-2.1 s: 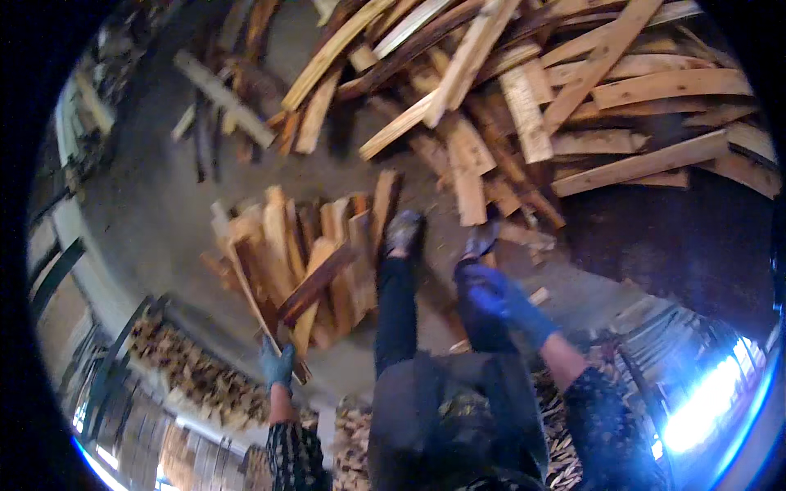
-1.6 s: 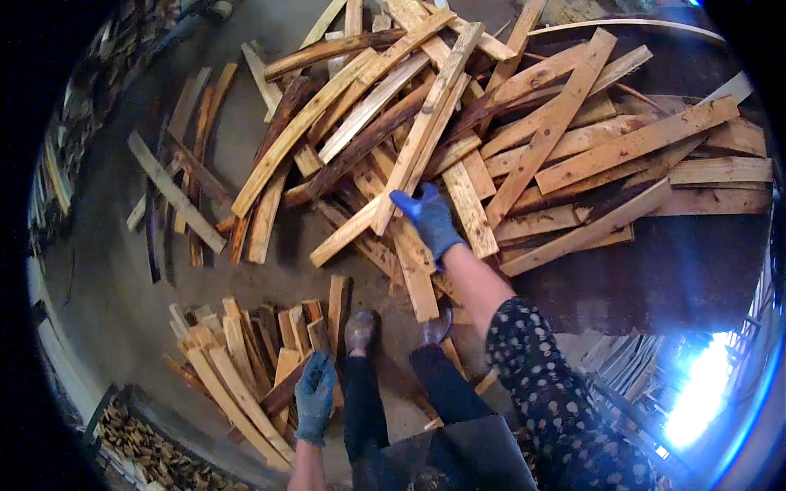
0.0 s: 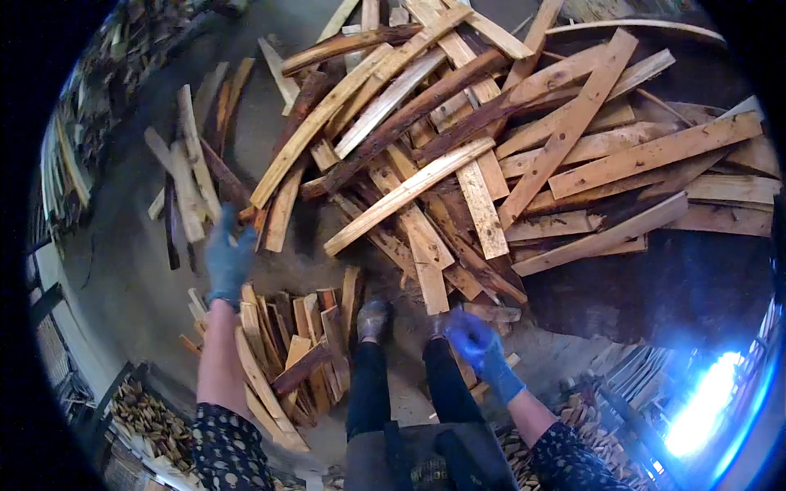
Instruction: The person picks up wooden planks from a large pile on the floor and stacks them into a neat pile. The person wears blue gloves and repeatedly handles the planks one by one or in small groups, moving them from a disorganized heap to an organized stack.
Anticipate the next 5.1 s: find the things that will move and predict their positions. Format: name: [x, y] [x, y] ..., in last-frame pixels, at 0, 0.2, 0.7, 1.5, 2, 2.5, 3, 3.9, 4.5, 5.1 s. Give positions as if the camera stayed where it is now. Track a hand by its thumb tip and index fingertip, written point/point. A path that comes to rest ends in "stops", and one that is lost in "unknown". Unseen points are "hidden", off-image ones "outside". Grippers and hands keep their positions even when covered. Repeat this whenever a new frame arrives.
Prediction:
pair of narrow pale slats: [194, 166] [208, 182] stops
long narrow pale plank: [409, 196] [423, 181] [424, 256] [230, 192] stops
pale speckled plank: [481, 209] [481, 209] [473, 198] [369, 320] [222, 366] [213, 355] [213, 355] [213, 355] hidden hidden
orange-brown bark-edged plank: hidden hidden [449, 191] [449, 191] [439, 194] [403, 335] [322, 370] [265, 362] stops
dirt-flecked tan plank: [418, 227] [418, 227] [418, 227] [418, 227] [418, 227] [418, 227] [418, 227] [400, 226] [276, 350] [240, 364]
flat tan knotted plank: [430, 282] [430, 282] [430, 282] [430, 282] [430, 282] [430, 282] [430, 282] [430, 282] [430, 282] [403, 322]
left hand: [242, 236]/[220, 215] [370, 232]/[348, 198] [428, 296]/[423, 297] [376, 343]/[373, 330] [252, 418]/[245, 408] [375, 376]/[385, 365] [340, 400]/[337, 386] [297, 389]/[297, 379] [324, 411]/[325, 403] [377, 375]/[380, 359]
right hand: [454, 337]/[458, 316] [493, 270]/[500, 257] [485, 233]/[468, 235] [401, 480]/[387, 469] [458, 210]/[451, 212] [407, 446]/[399, 437] [426, 417]/[416, 399] [422, 279]/[422, 282] [434, 329]/[443, 315] [411, 430]/[399, 424]

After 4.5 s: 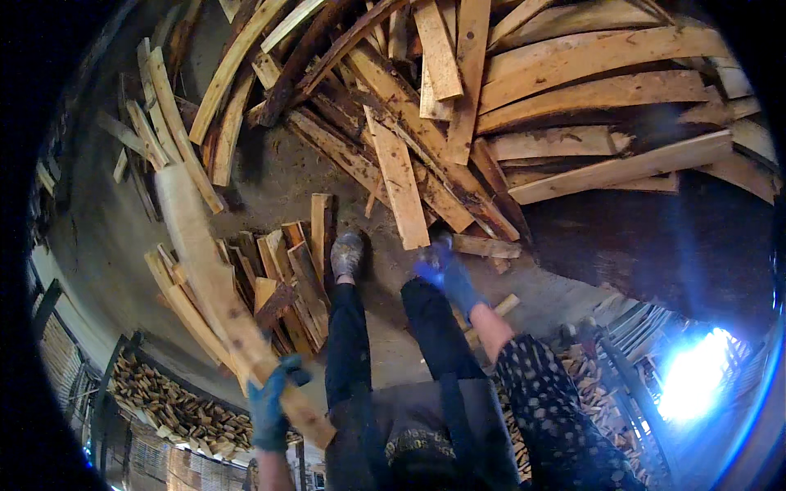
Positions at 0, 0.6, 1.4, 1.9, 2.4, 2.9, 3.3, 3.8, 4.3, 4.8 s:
dirt-flecked tan plank: [227, 301] [195, 315] stops
flat tan knotted plank: [397, 178] [366, 259] [311, 297] [362, 307] [363, 288] [494, 368] [474, 320] [457, 308] stops
brown weathered plank: [341, 156] [341, 156] [365, 236] [387, 321] [334, 326] [496, 336] [459, 323] [436, 308] stops
small pale wood splinter: hidden [440, 231] [422, 316] [390, 408] hidden hidden hidden hidden hidden hidden
rough speckled plank with bark tip: hidden hidden [420, 186] [420, 186] [420, 186] [420, 186] [420, 186] [415, 188] [361, 204] [386, 313]
long tan plank: hidden hidden hidden hidden hidden hidden [419, 150] [419, 150] [392, 183] [438, 315]
left hand: [284, 370]/[287, 358] [339, 328]/[347, 306] [330, 348]/[345, 329] [366, 347]/[371, 334] [347, 398]/[334, 371] [437, 440]/[442, 408] [391, 406]/[387, 386] [383, 347]/[381, 332] [383, 233]/[395, 234] [401, 373]/[399, 365]
right hand: [419, 266]/[431, 249] [381, 394]/[370, 384] [404, 337]/[405, 324] [391, 428]/[382, 425] [405, 362]/[402, 312] [492, 362]/[484, 349] [454, 347]/[461, 340] [442, 225]/[445, 217] [406, 269]/[405, 256] [437, 426]/[434, 409]

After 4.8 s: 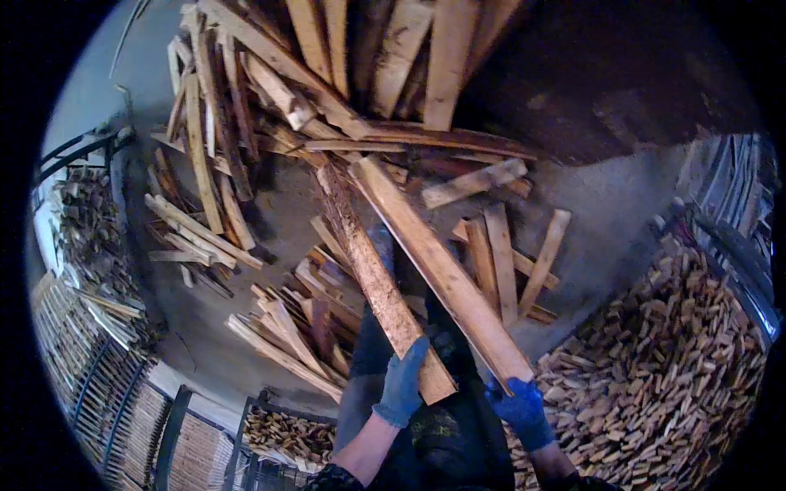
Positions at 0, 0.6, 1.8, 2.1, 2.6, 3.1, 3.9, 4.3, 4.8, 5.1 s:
rough speckled plank with bark tip: [381, 288] [457, 301] [298, 341] [298, 341] [298, 341] hidden hidden hidden hidden hidden
long tan plank: [442, 270] [530, 289] [519, 271] stops
long smooth tan plank: [289, 68] [289, 68] [289, 68] [475, 18] [442, 98] [272, 304] [296, 351] stops
long orange knotted plank: [263, 79] [263, 79] [263, 79] [263, 79] [263, 79] [263, 79] [288, 61] [296, 288] [219, 280] [199, 247]
left hand: [419, 341]/[425, 333] [467, 381]/[468, 374] [341, 396]/[342, 395] [339, 351]/[341, 344] [353, 282]/[345, 251] [309, 350]/[310, 345] [318, 339]/[314, 329] [343, 301]/[365, 289] [225, 303]/[233, 292] [249, 289]/[250, 283]
right hand: [496, 389]/[494, 370] [511, 388]/[503, 378] [465, 94]/[474, 83] [448, 69]/[475, 58] [423, 187]/[429, 173] [411, 218]/[399, 192] [370, 135]/[378, 126] [399, 380]/[397, 362] [374, 333]/[360, 304] [447, 192]/[450, 151]

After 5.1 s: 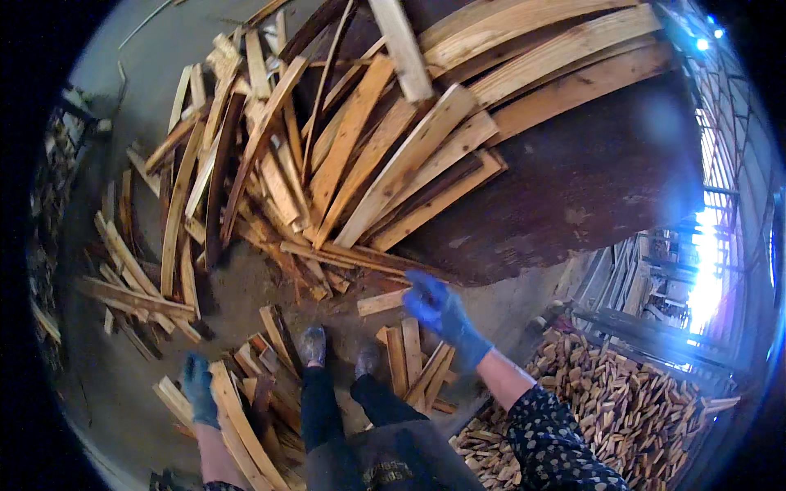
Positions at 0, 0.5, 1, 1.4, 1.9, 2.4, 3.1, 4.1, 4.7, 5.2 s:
pale plank with dark tapered tip: [405, 166] [394, 172] [369, 342] [387, 338] [367, 354] [397, 379] [422, 374] [397, 367] [409, 361] [411, 390]
tan plank with reddish streak: [436, 166] [436, 166] [436, 166] [433, 186] [383, 346] [403, 370] [420, 381] [413, 379] [414, 353] [432, 358]
left hand: [199, 359]/[197, 353] [318, 328]/[321, 319] [380, 337]/[403, 333] [386, 325]/[408, 322] [380, 346]/[401, 348] [443, 402]/[437, 401] [444, 450]/[433, 434] [387, 388]/[379, 378] [399, 333]/[401, 312] [412, 373]/[400, 364]
right hand: [408, 302]/[411, 277] [437, 127]/[449, 94] [465, 222]/[475, 185] [484, 151]/[496, 125] [443, 385]/[428, 362] [388, 348]/[384, 334] [430, 401]/[431, 380] [411, 408]/[422, 401] [418, 344]/[432, 334] [437, 405]/[447, 385]

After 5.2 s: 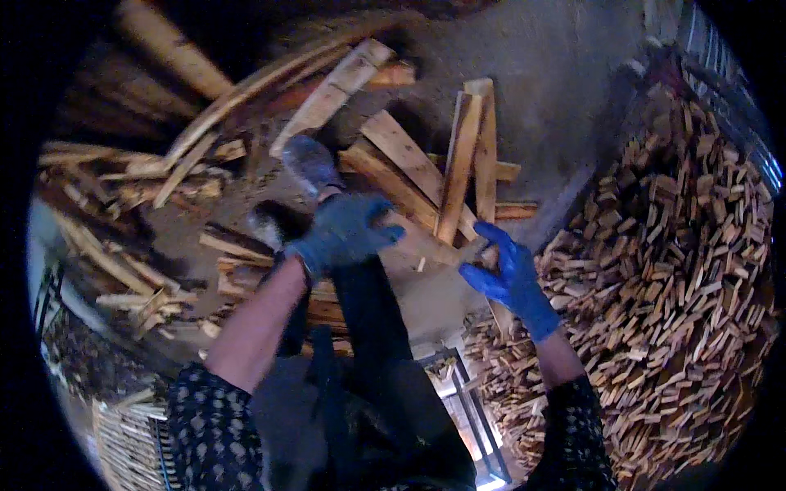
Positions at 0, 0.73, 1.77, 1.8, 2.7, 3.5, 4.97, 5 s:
pale plank with dark tapered tip: [424, 243] [261, 348] [275, 386] stops
thin wooden slat: [497, 307] [138, 481] hidden hidden hidden hidden hidden hidden
orange plank with dark spots: hidden hidden hidden hidden [54, 289] [207, 334] [210, 384] [211, 385]
left hand: [398, 231]/[380, 212] [274, 466]/[269, 440] [359, 372]/[356, 360] [347, 371]/[343, 358] [196, 345]/[200, 310] [227, 348]/[233, 319] [224, 404]/[223, 379] [223, 403]/[223, 379]

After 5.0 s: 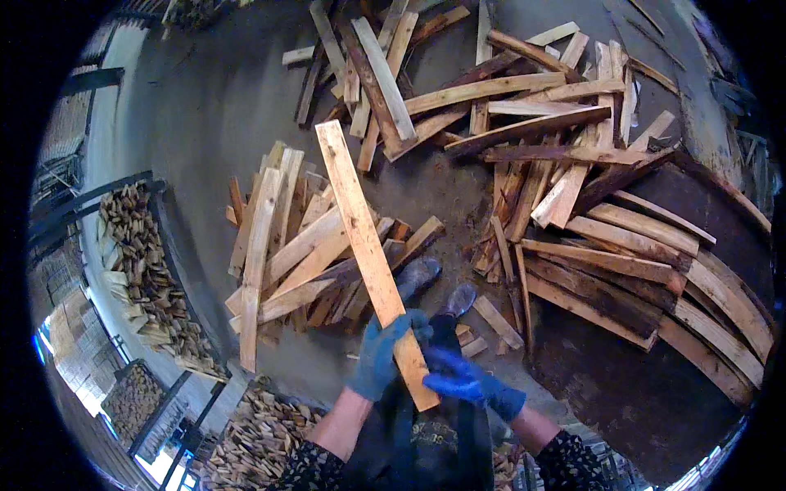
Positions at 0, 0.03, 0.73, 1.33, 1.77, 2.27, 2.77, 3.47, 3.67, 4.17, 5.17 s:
orange plank with dark spots: [372, 260] [371, 262] [383, 83] stops
orange plank with bark side: [599, 237] [599, 237] [599, 237] [533, 301] [516, 309] [482, 284] hidden hidden hidden hidden hidden
dark bark-faced plank: [589, 288] [589, 288] [589, 288] [589, 288] [589, 288] [589, 288] [590, 289] [511, 319] [498, 312] [509, 322] [451, 359]
tan plank with small knots: [587, 313] [587, 313] [587, 313] [587, 313] [587, 313] [587, 313] [587, 313] [587, 313] [587, 313] [579, 327] [478, 379]
left hand: [404, 320]/[409, 306] [405, 319]/[410, 306] [315, 148]/[317, 132] [511, 344]/[516, 350] [469, 365]/[469, 362] [415, 354]/[426, 355] [651, 189]/[658, 156] [526, 332]/[529, 342] [519, 327]/[527, 344] [532, 341]/[531, 350] [460, 446]/[455, 437]
right hand: [424, 376]/[414, 357] [421, 388]/[410, 371] [598, 281]/[613, 267] [528, 369]/[536, 350] [589, 335]/[593, 320] [633, 331]/[648, 326] [629, 322]/[651, 317] [529, 396]/[540, 377] [635, 342]/[656, 336] [611, 359]/[625, 354] [488, 404]/[484, 391]

